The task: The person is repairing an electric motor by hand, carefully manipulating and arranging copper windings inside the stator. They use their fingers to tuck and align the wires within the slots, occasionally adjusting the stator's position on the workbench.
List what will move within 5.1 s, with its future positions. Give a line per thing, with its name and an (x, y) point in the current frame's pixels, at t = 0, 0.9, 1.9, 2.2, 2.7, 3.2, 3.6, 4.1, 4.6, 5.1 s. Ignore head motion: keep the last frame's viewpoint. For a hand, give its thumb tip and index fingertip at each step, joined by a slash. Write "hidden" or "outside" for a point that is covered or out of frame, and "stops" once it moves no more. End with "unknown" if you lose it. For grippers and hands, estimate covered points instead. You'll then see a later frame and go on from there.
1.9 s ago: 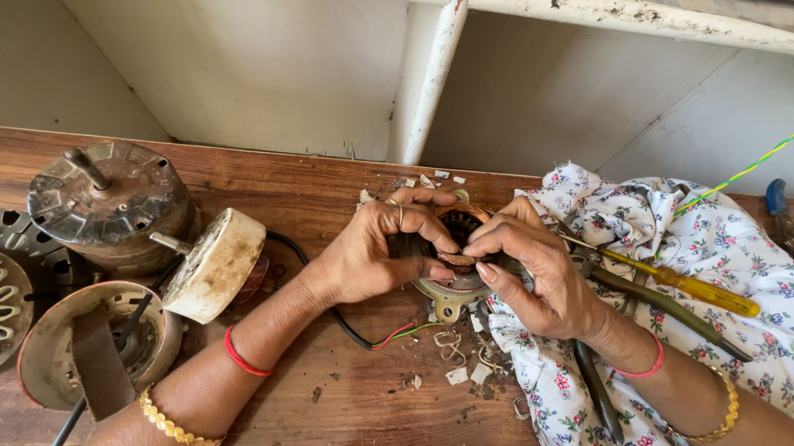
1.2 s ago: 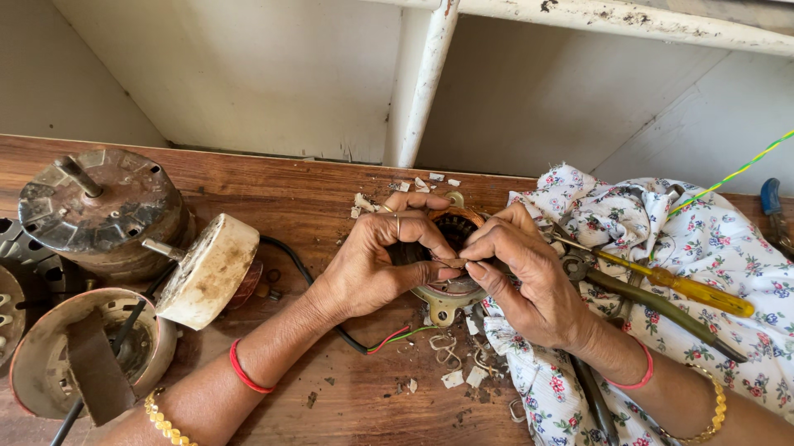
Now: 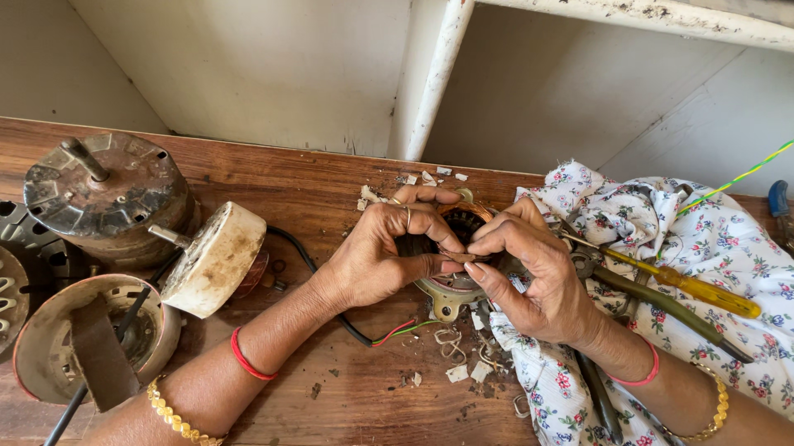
right hand: (472, 268)/(478, 257) (470, 264)/(480, 257) (474, 273)/(478, 267) (478, 258)/(484, 252) (480, 273)/(493, 264) (475, 274)/(483, 266) (486, 280)/(490, 268) (477, 277)/(483, 269) stops

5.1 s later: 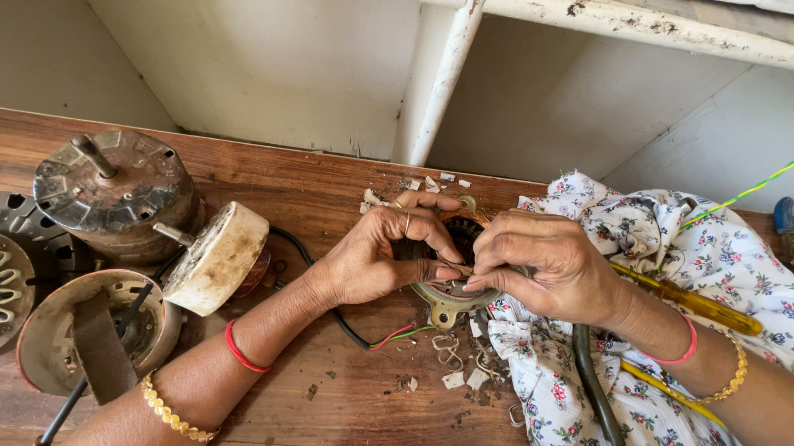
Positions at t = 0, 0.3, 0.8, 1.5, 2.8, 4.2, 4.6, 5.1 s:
right hand: (477, 282)/(484, 271) (475, 279)/(488, 269) (488, 278)/(491, 264) (476, 283)/(475, 264) (491, 274)/(496, 243) (488, 267)/(477, 258) (488, 255)/(489, 256) (490, 249)/(486, 248)

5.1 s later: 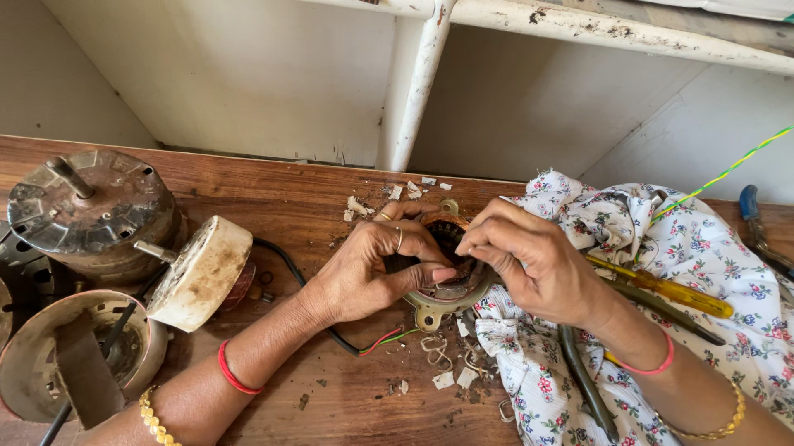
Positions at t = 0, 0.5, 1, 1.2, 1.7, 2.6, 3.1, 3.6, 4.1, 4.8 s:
left hand: (443, 279)/(444, 273) (440, 284)/(443, 272) (450, 267)/(434, 265) (448, 263)/(431, 258) (446, 259)/(430, 256) (425, 272)/(437, 263) (426, 274)/(437, 265) (424, 274)/(436, 267) (426, 274)/(437, 267) (433, 280)/(439, 270)
right hand: (474, 250)/(470, 250) (471, 276)/(479, 262) (465, 283)/(470, 267) (464, 283)/(470, 268) (451, 281)/(465, 263) (461, 280)/(457, 268) (457, 279)/(458, 272) (462, 283)/(460, 272) (461, 282)/(458, 270) (451, 272)/(462, 278)

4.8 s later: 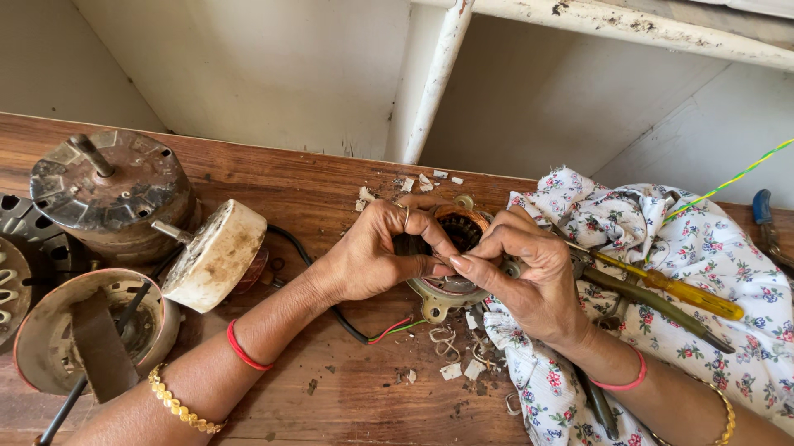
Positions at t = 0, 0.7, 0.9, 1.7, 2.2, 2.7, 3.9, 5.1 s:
right hand: (462, 265)/(473, 271) (470, 273)/(471, 268) (467, 266)/(471, 269) (469, 275)/(474, 265) (470, 265)/(483, 259) (472, 258)/(484, 250) (473, 263)/(483, 253) (461, 214)/(467, 214)

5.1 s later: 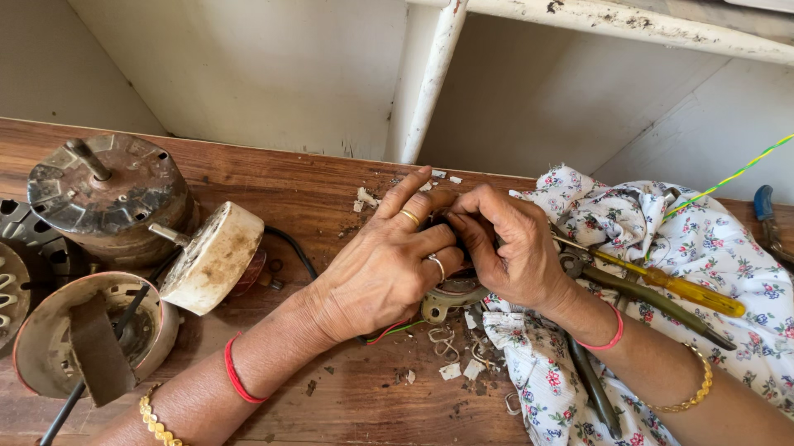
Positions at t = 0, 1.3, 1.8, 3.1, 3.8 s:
left hand: (435, 273)/(450, 259) (417, 274)/(448, 261) (415, 256)/(432, 255) (419, 257)/(436, 257) (419, 250)/(437, 246)
right hand: (457, 216)/(462, 216) (457, 224)/(460, 222) (459, 259)/(466, 251) (454, 254)/(466, 252) (477, 264)/(470, 256)

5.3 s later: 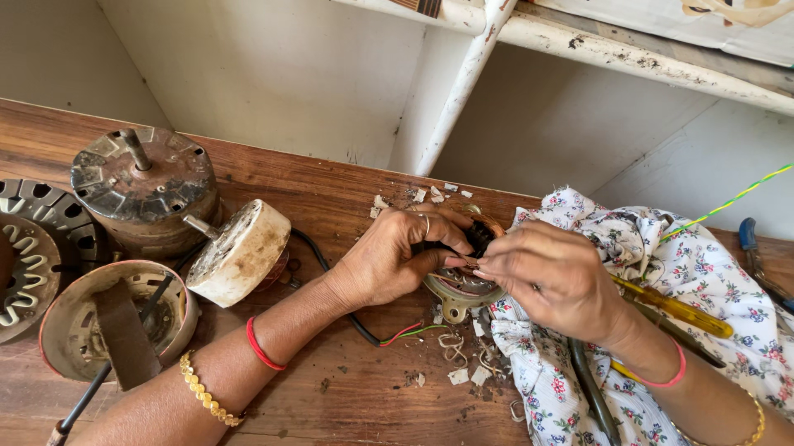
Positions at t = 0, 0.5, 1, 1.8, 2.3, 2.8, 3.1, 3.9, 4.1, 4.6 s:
left hand: (442, 258)/(465, 250) (458, 274)/(463, 257) (455, 277)/(466, 253) (461, 268)/(471, 256) (463, 259)/(462, 250) (468, 256)/(464, 250) stops
right hand: (485, 276)/(483, 271) (491, 274)/(493, 266) (491, 277)/(493, 266) (491, 266)/(490, 260) (494, 273)/(494, 257) (491, 255)/(495, 253) (489, 272)/(491, 256) (488, 265)/(499, 260) (490, 265)/(498, 262) (489, 266)/(507, 259)

